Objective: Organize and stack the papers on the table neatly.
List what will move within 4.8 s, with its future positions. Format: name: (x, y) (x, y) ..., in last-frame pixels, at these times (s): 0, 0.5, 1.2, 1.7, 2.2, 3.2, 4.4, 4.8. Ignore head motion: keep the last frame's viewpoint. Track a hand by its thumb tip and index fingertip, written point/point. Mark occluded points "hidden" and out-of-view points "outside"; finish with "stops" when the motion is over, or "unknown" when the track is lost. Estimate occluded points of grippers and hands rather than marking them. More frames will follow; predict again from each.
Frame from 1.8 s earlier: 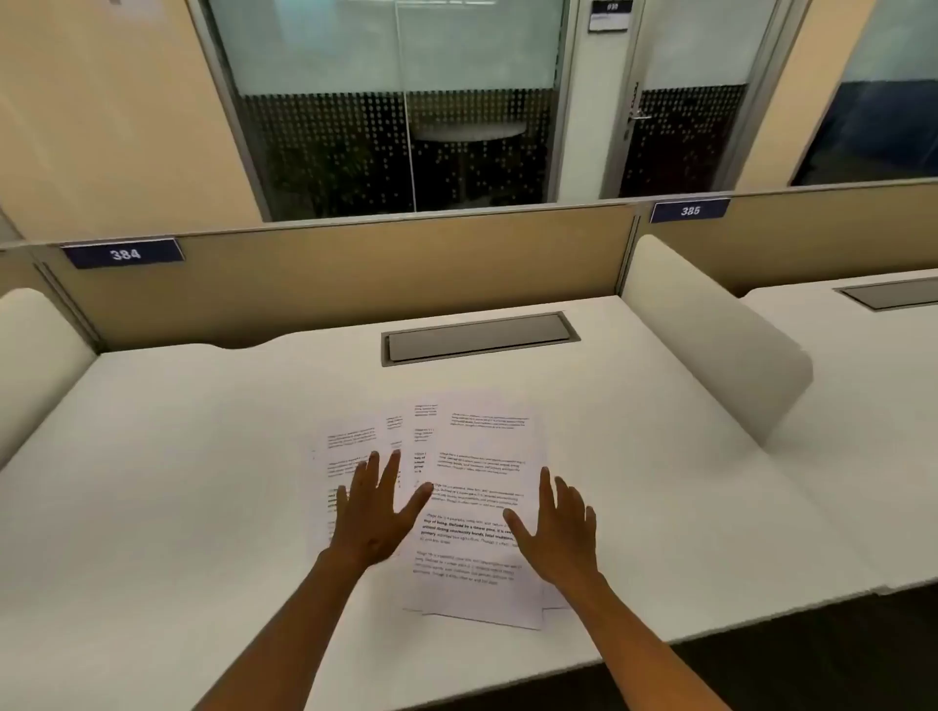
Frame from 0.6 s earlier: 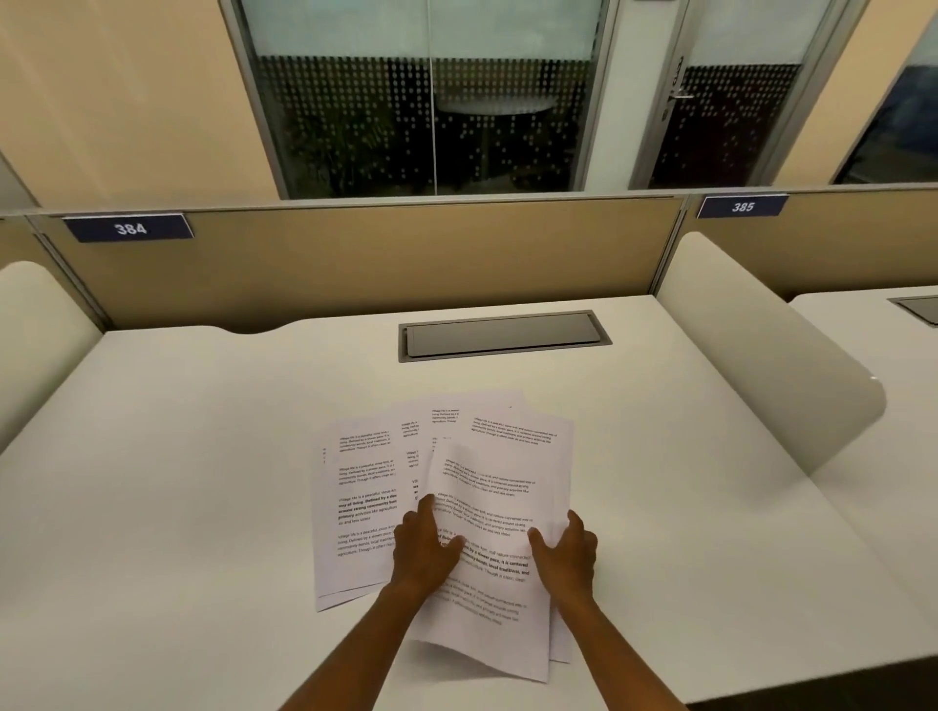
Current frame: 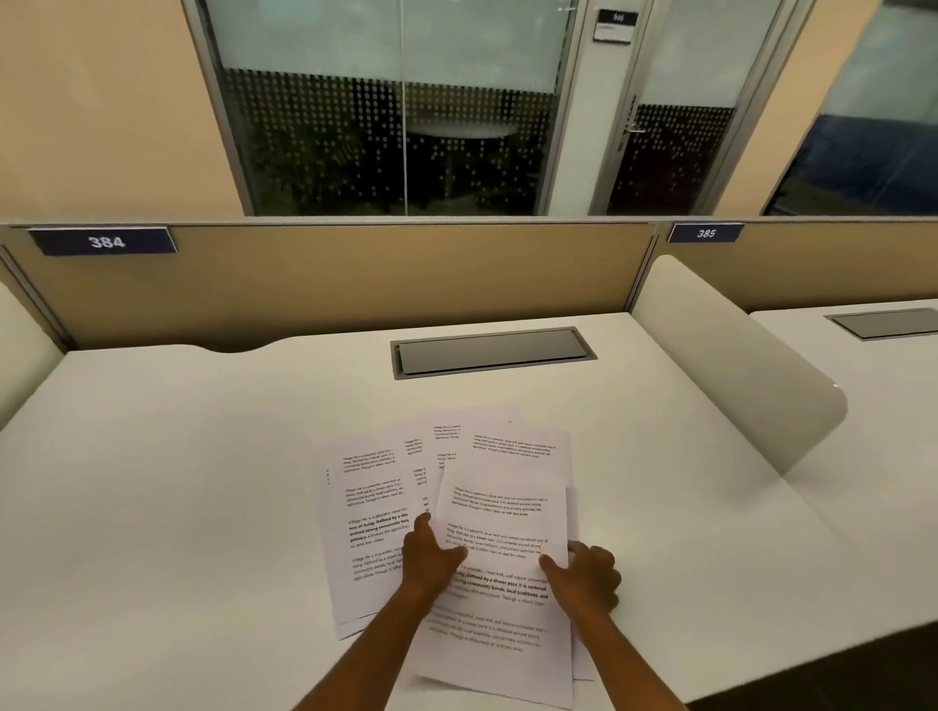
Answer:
stack of printed white papers: (495, 564) (488, 566) (492, 539) (496, 502) (482, 494) (409, 520) (358, 548) (353, 561)
left hand: (468, 551)/(429, 516) (466, 556)/(434, 523) (466, 524)/(456, 511) (470, 503)/(438, 514) (449, 474)/(419, 479) (369, 502)/(336, 514) (311, 519)/(270, 530) (301, 549)/(292, 536)
right hand: (540, 556)/(568, 549) (527, 564)/(546, 566) (533, 532)/(547, 530) (549, 485)/(557, 487) (519, 469)/(543, 454) (450, 485)/(463, 475) (396, 517)/(421, 496) (406, 523)/(422, 511)

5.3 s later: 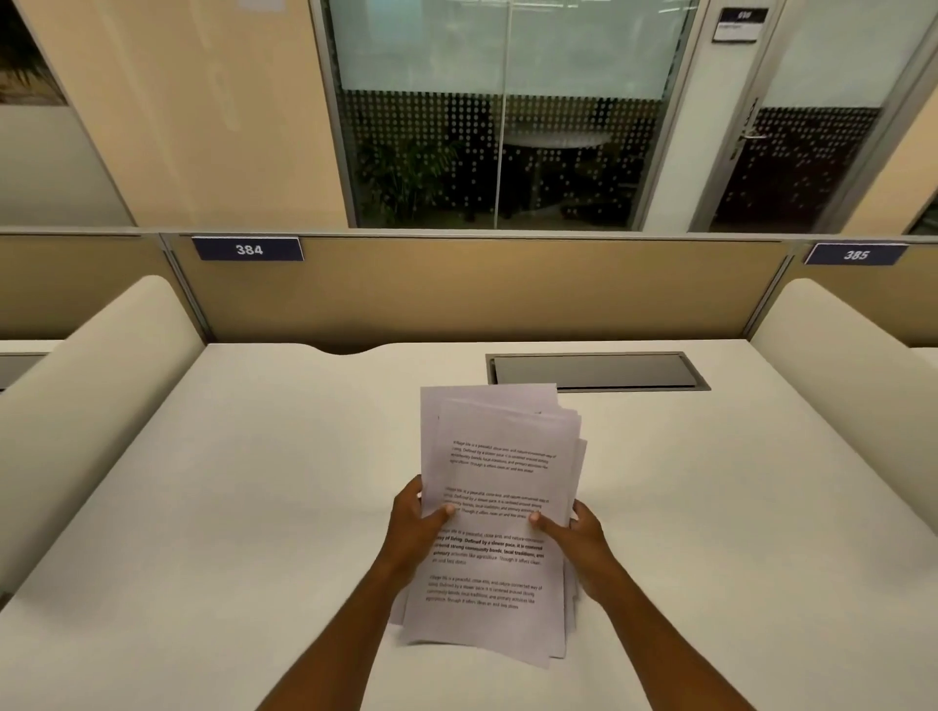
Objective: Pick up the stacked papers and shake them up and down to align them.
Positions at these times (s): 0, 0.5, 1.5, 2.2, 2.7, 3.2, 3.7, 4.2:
stack of printed white papers: (491, 525) (541, 439) (547, 441) (570, 449) (570, 447) (569, 443) (560, 441) (555, 425)
left hand: (457, 502)/(447, 481) (496, 436)/(493, 421) (509, 441)/(497, 423) (503, 369)/(511, 396) (507, 361)/(517, 388) (502, 357)/(514, 389) (523, 421)/(508, 403) (512, 422)/(501, 403)
right hand: (530, 518)/(546, 502) (589, 447)/(597, 438) (594, 443)/(603, 433) (649, 379)/(630, 405) (648, 371)/(638, 392) (645, 371)/(632, 394) (600, 410)/(623, 397) (596, 425)/(612, 403)

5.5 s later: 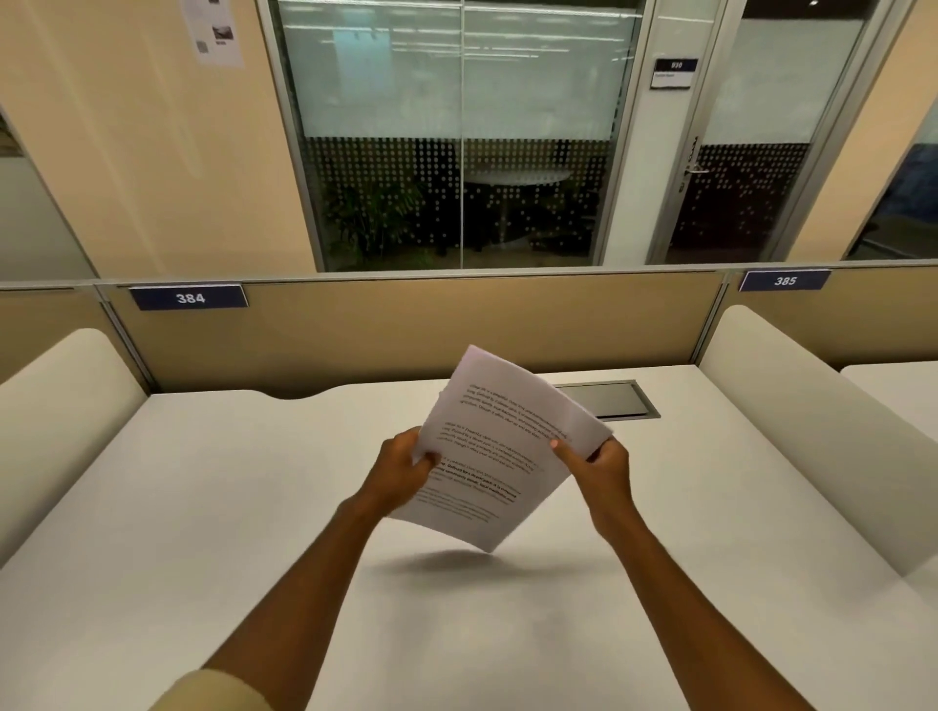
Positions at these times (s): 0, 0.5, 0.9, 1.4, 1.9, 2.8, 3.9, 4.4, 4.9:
stack of printed white papers: (494, 450) (495, 459) (514, 474) (500, 491) (493, 519) (492, 504) (501, 458) (500, 473) (492, 469)
left hand: (440, 450)/(446, 442) (446, 428)/(456, 427) (434, 443)/(415, 419) (423, 485)/(426, 476) (414, 521)/(413, 509) (414, 506)/(415, 492) (472, 402)/(464, 394) (443, 462)/(437, 453) (439, 459)/(433, 451)
right hand: (553, 441)/(571, 430) (554, 435)/(555, 430) (585, 452)/(585, 443) (574, 482)/(573, 471) (561, 525)/(566, 501) (556, 514)/(564, 491) (529, 448)/(526, 439) (541, 461)/(539, 451) (529, 464)/(532, 454)

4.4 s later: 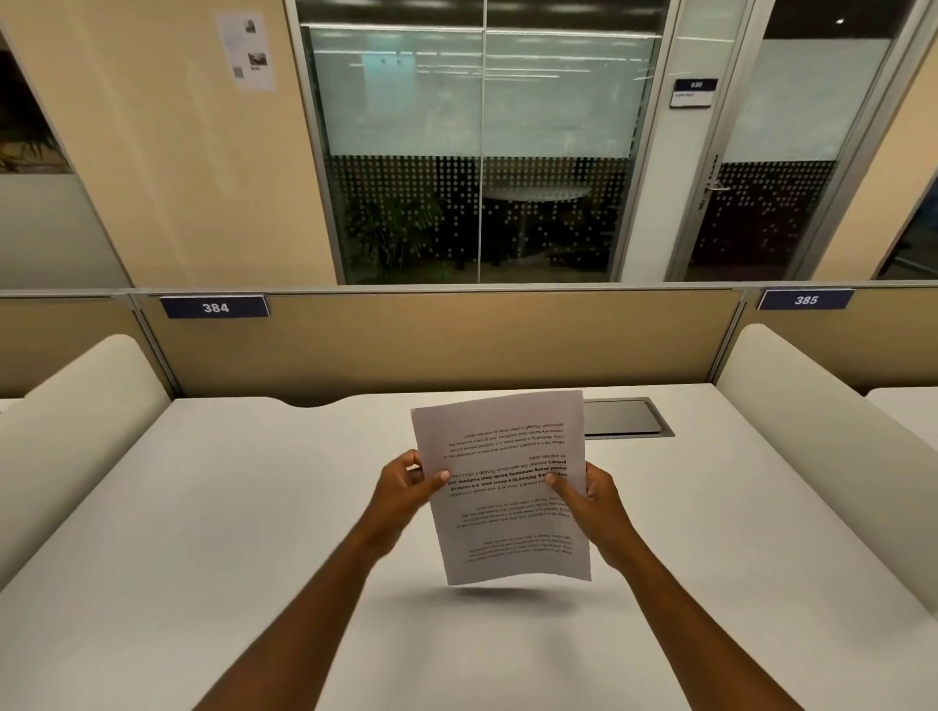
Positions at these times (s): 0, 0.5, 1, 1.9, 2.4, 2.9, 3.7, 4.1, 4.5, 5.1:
stack of printed white papers: (506, 487) (498, 482) (493, 491) (479, 465) (479, 486) (506, 498) (491, 520) (488, 516) (491, 514) (492, 470)
left hand: (449, 474)/(444, 465) (446, 470)/(440, 462) (446, 502)/(445, 488) (429, 449)/(439, 446) (455, 449)/(460, 446) (420, 467)/(416, 463) (417, 518)/(403, 501) (413, 530)/(407, 510) (415, 516)/(414, 500) (432, 427)/(440, 421)
right hand: (547, 476)/(546, 466) (535, 479)/(538, 469) (534, 499)/(540, 484) (568, 461)/(574, 456) (545, 465)/(540, 461) (576, 484)/(575, 476) (557, 533)/(564, 518) (553, 536)/(563, 516) (558, 525)/(562, 509) (584, 470)/(587, 465)

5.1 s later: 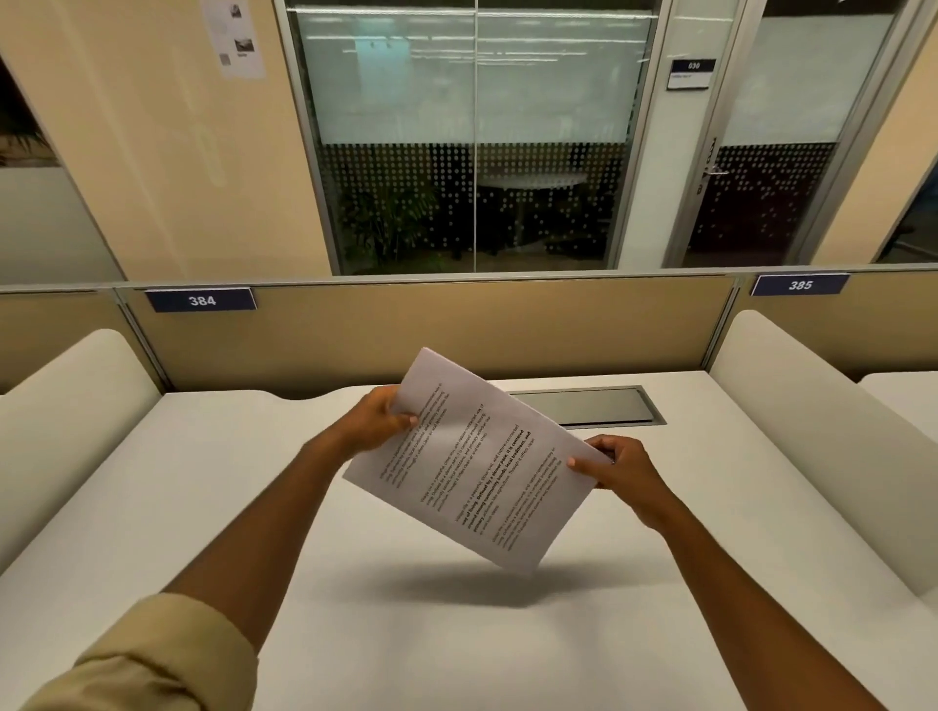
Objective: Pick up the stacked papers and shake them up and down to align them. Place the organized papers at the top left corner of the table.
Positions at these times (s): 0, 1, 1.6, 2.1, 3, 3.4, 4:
stack of printed white papers: (476, 460) (518, 468) (495, 499) (427, 490) (219, 450) (180, 439) (167, 435)
left hand: (415, 419)/(424, 412) (458, 466)/(446, 457) (436, 530)/(445, 516) (364, 518)/(370, 508) (158, 473)/(167, 467) (120, 457)/(134, 453) (106, 446)/(116, 445)
right hand: (569, 460)/(573, 455) (580, 490)/(574, 490) (555, 514)/(548, 506) (485, 514)/(478, 506) (267, 475)/(266, 468) (217, 461)/(222, 456) (201, 446)/(212, 437)

